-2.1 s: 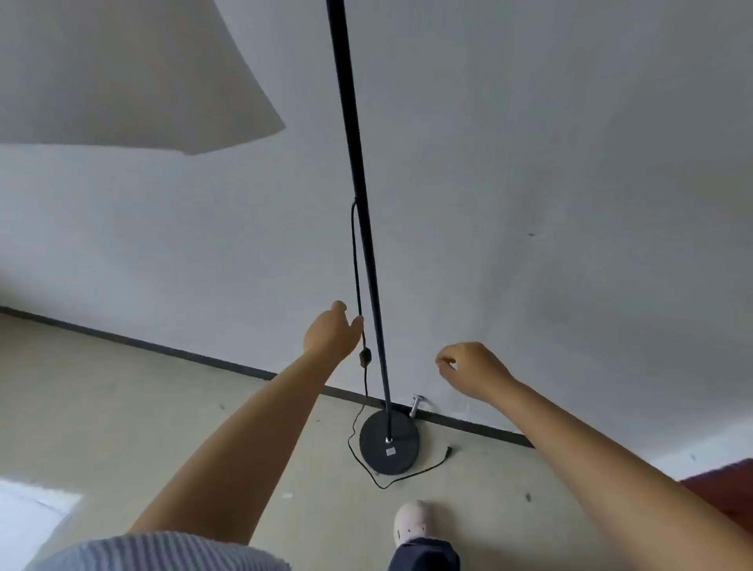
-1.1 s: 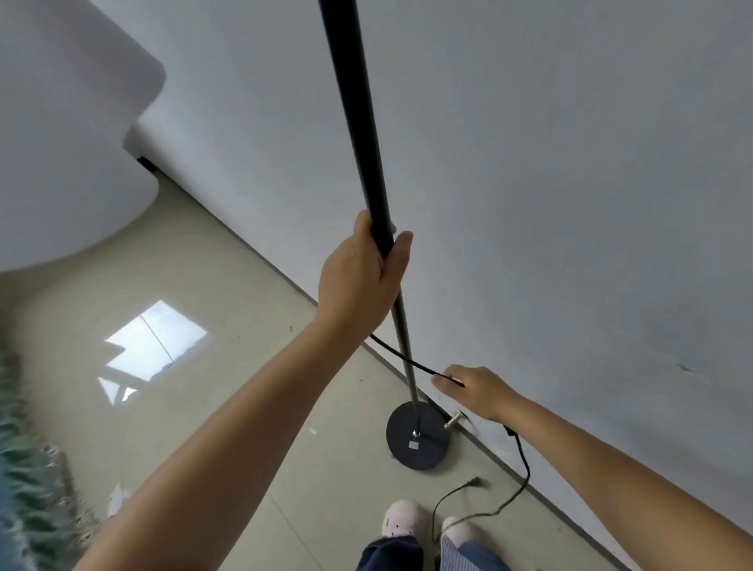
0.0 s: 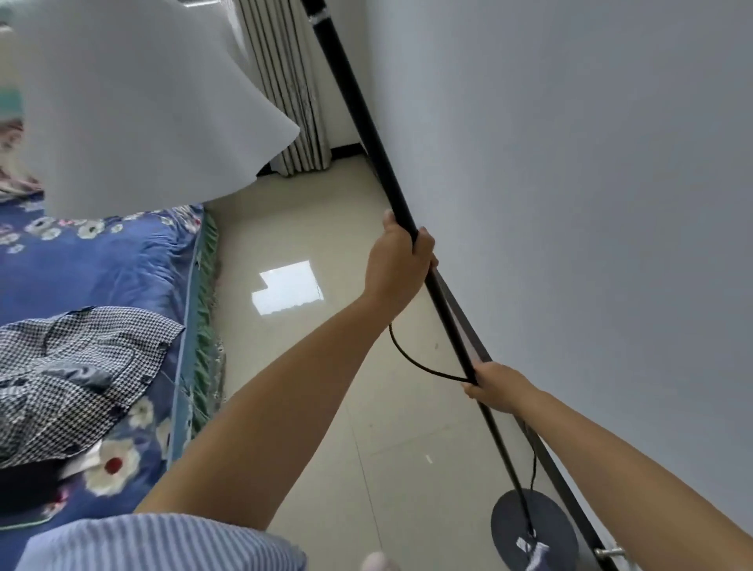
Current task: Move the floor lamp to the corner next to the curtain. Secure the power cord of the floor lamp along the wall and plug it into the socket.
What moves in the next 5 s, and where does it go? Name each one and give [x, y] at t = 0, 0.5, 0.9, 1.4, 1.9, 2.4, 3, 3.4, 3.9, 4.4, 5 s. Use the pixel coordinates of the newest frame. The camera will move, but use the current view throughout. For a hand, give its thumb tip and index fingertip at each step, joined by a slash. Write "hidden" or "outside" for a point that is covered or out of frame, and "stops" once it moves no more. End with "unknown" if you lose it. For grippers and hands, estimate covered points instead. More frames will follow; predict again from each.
black floor lamp with white shade: [416, 245] [302, 170] [280, 127] [268, 89] [282, 68] [298, 45] [320, 30] [326, 41] [337, 49] [340, 68] [340, 68]
black power cord with switch and plug: [518, 406] [387, 289] [341, 206] [301, 138] [296, 101] [290, 69] [300, 46] [314, 51] [321, 57] [319, 55] [288, 29]
left hand: [416, 226]/[413, 224] [267, 134]/[265, 129] [245, 78]/[244, 76] [230, 37]/[228, 33] [247, 12]/[246, 10] outside outside outside outside [302, 15]/[298, 9] [297, 6]/[292, 0]
right hand: [463, 385]/[465, 377] [342, 267]/[345, 268] [308, 193]/[307, 189] [276, 128]/[276, 126] [277, 89]/[278, 91] [280, 64]/[279, 60] [292, 40]/[290, 38] [303, 40]/[305, 39] [311, 45]/[314, 44] [312, 48]/[314, 52] [285, 27]/[285, 27]

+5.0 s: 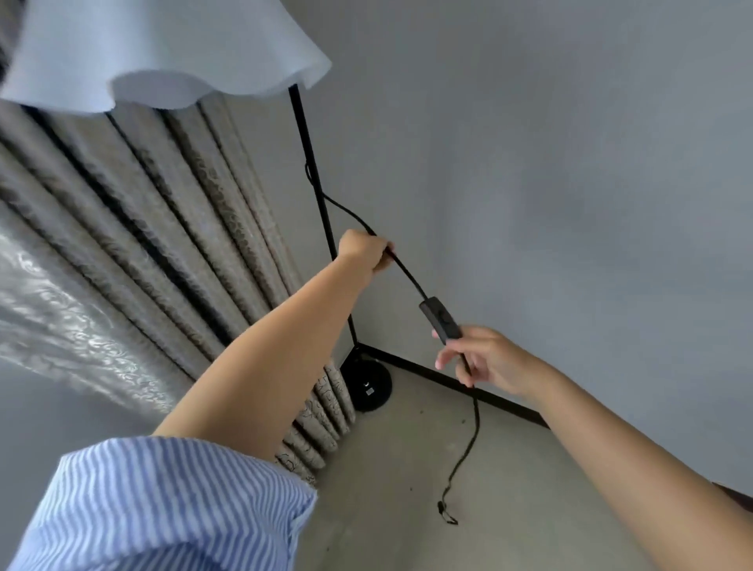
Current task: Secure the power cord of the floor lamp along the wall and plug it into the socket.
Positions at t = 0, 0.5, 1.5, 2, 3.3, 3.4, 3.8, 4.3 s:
black power cord with switch and plug: [454, 344] [551, 387] [477, 295] [420, 296] [415, 299] [415, 298] [424, 301] [429, 312]
left hand: [380, 249]/[387, 247] [482, 341]/[500, 329] [441, 299]/[432, 305] [407, 297]/[398, 298] [401, 296]/[401, 299] [399, 296]/[402, 297] [400, 297]/[406, 301] [409, 305]/[408, 305]
right hand: [443, 345]/[425, 340] [614, 449]/[601, 455] [511, 300]/[501, 309] [436, 294]/[436, 305] [423, 296]/[423, 302] [423, 294]/[424, 297] [434, 303]/[436, 304] [441, 330]/[441, 337]

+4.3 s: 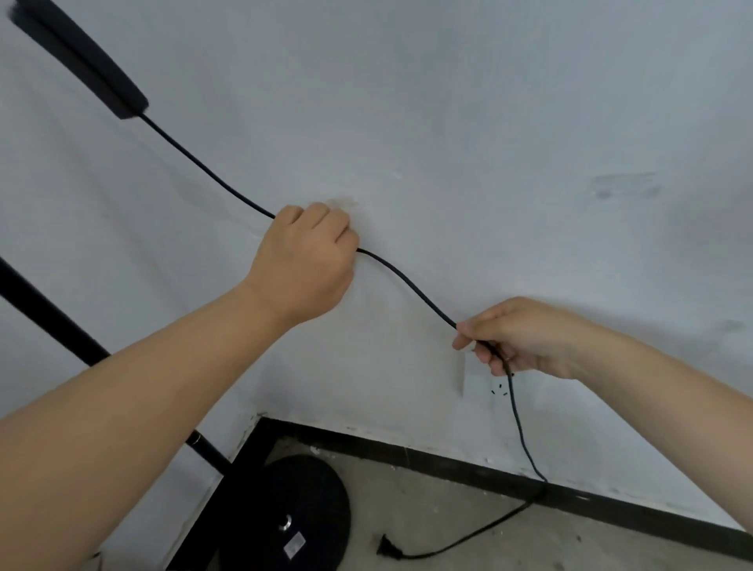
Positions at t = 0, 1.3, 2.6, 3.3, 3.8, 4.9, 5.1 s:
black power cord with switch and plug: [400, 276] [626, 199] [634, 188] [660, 239] [682, 263] [680, 249] [662, 261]
left hand: [330, 267]/[327, 264] [599, 193]/[602, 157] [600, 221]/[649, 203] [692, 335]/[713, 332] [709, 321]/[751, 332] [711, 328]/[752, 313] [661, 326]/[691, 299]
right hand: [451, 331]/[455, 354] [680, 176]/[671, 192] outside/[752, 299] [707, 388]/[702, 419] [711, 372]/[694, 400] [732, 406]/[730, 416] [694, 402]/[688, 413]

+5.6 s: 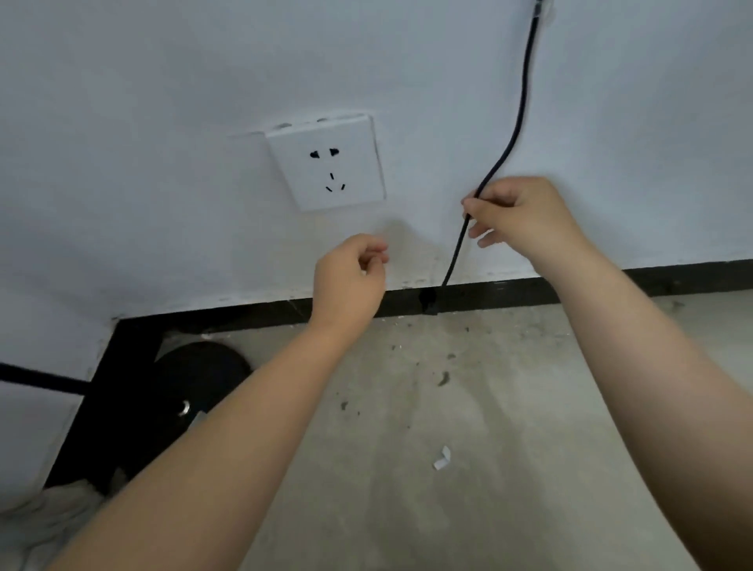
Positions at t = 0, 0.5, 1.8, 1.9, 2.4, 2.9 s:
black power cord with switch and plug: [518, 124] [477, 171] [459, 180] [461, 177] [493, 167] [510, 161]
left hand: [366, 259]/[382, 245] [390, 321]/[398, 311] [358, 276]/[367, 281] [348, 291]/[357, 280] [350, 269]/[342, 259] [329, 282]/[346, 265]
right hand: [464, 200]/[459, 210] [400, 279]/[392, 293] [406, 244]/[400, 256] [407, 245]/[402, 256] [437, 252]/[432, 254] [427, 254]/[409, 265]

